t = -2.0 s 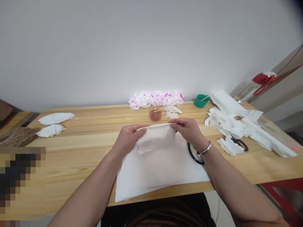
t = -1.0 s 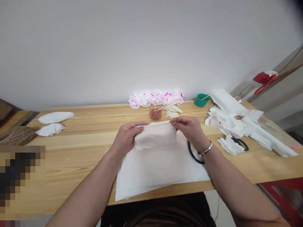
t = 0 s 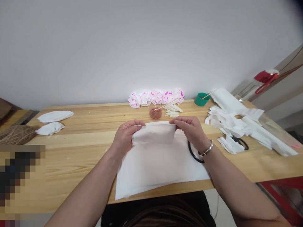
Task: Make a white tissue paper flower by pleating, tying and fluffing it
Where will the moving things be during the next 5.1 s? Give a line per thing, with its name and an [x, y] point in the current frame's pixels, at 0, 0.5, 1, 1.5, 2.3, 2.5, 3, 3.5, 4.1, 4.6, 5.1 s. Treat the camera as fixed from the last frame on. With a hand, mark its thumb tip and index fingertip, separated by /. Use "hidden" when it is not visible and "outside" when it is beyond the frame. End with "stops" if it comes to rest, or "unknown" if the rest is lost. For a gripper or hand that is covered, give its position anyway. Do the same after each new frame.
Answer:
white tissue paper being pleated: [154, 133] [156, 132] [158, 131] [158, 132] [154, 157] [154, 157] [157, 153] [159, 149] [160, 138] [161, 137] [160, 134]
left hand: [143, 127]/[143, 125] [143, 128]/[144, 127] [142, 129]/[148, 132] [148, 129]/[143, 136] [157, 140]/[153, 151] [160, 142]/[152, 151] [160, 140]/[158, 147] [157, 140]/[152, 147] [150, 133]/[152, 134] [149, 131]/[152, 130] [148, 129]/[149, 122]
right hand: [174, 122]/[170, 124] [171, 124]/[168, 117] [171, 125]/[171, 129] [171, 124]/[168, 127] [163, 142]/[161, 144] [162, 141]/[160, 144] [163, 139]/[161, 142] [166, 136]/[164, 139] [172, 126]/[171, 129] [172, 125]/[171, 128] [172, 123]/[171, 125]

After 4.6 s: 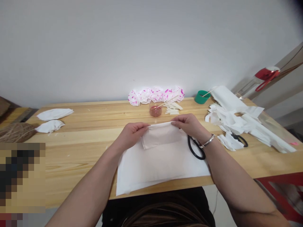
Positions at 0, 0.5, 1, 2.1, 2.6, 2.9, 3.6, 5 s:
white tissue paper being pleated: [160, 134] [160, 132] [159, 131] [159, 131] [158, 132] [157, 132] [159, 129] [159, 128]
left hand: [149, 128]/[152, 128] [148, 126]/[149, 119] [155, 132]/[157, 127] [148, 124]/[149, 122] [146, 127]/[150, 125] [150, 129]/[150, 125] [147, 125]/[147, 121] [148, 127]/[146, 122]
right hand: [172, 123]/[171, 125] [172, 121]/[171, 123] [164, 129]/[160, 130] [172, 119]/[171, 115] [171, 121]/[169, 120] [170, 125]/[168, 121] [172, 123]/[170, 119] [172, 120]/[170, 118]

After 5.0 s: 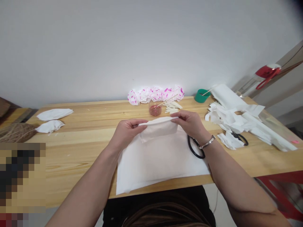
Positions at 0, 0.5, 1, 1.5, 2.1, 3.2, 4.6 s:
white tissue paper being pleated: [159, 127] [159, 126] [159, 124] [157, 129] [164, 132] stops
left hand: [147, 126]/[146, 121] [147, 125]/[146, 122] [148, 125]/[148, 125] [147, 129]/[150, 120] [162, 131]/[160, 126] [155, 132]/[155, 129] [156, 131]/[155, 138]
right hand: [172, 119]/[170, 117] [172, 118]/[170, 117] [173, 118]/[171, 118] [169, 123]/[169, 126] [166, 129]/[166, 131] [168, 127]/[167, 128] [167, 127]/[167, 130]

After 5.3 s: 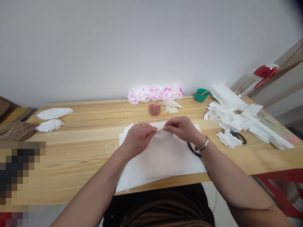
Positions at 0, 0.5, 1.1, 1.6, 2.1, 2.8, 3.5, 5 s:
white tissue paper being pleated: [160, 131] [159, 131] [157, 132] [155, 133] [154, 131] [154, 130] [155, 126] [157, 129]
left hand: [154, 131]/[158, 130] [153, 129]/[152, 132] [147, 126]/[147, 121] [144, 126]/[142, 124] [141, 126]/[141, 123] [141, 127]/[140, 123] [141, 127]/[143, 128] [154, 132]/[155, 132]
right hand: [164, 128]/[165, 130] [166, 124]/[167, 125] [170, 120]/[168, 122] [170, 122]/[167, 122] [171, 122]/[167, 119] [169, 121]/[168, 122] [169, 123]/[165, 121] [164, 134]/[163, 123]

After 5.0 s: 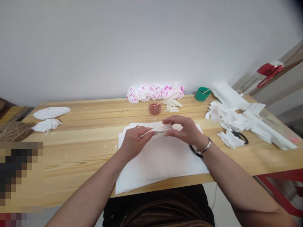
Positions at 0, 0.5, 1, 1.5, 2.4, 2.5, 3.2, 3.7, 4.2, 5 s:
left hand: [154, 133]/[155, 132] [156, 135]/[157, 136] [155, 133]/[154, 139] [154, 133]/[153, 138] [146, 128]/[147, 127] [145, 128]/[147, 127] [148, 131]/[146, 126] [148, 129]/[146, 125] [146, 128]/[145, 125] [145, 129]/[146, 130]
right hand: [165, 135]/[163, 124] [162, 133]/[160, 130] [165, 128]/[164, 131] [167, 127]/[166, 130] [171, 122]/[168, 123] [172, 122]/[168, 122] [169, 126]/[166, 121] [170, 122]/[168, 121] [172, 120]/[169, 121] [171, 121]/[172, 126]

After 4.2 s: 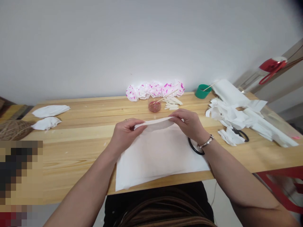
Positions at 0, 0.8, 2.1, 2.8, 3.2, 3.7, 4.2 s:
left hand: [146, 125]/[145, 123] [145, 127]/[146, 128] [149, 128]/[147, 133] [145, 126]/[144, 126] [142, 125]/[142, 120] [140, 123]/[140, 119] [137, 124]/[139, 120]
right hand: [171, 118]/[169, 119] [170, 118]/[172, 124] [167, 124]/[164, 126] [170, 119]/[171, 124] [171, 118]/[168, 119] [172, 118]/[168, 116] [175, 121]/[168, 119]

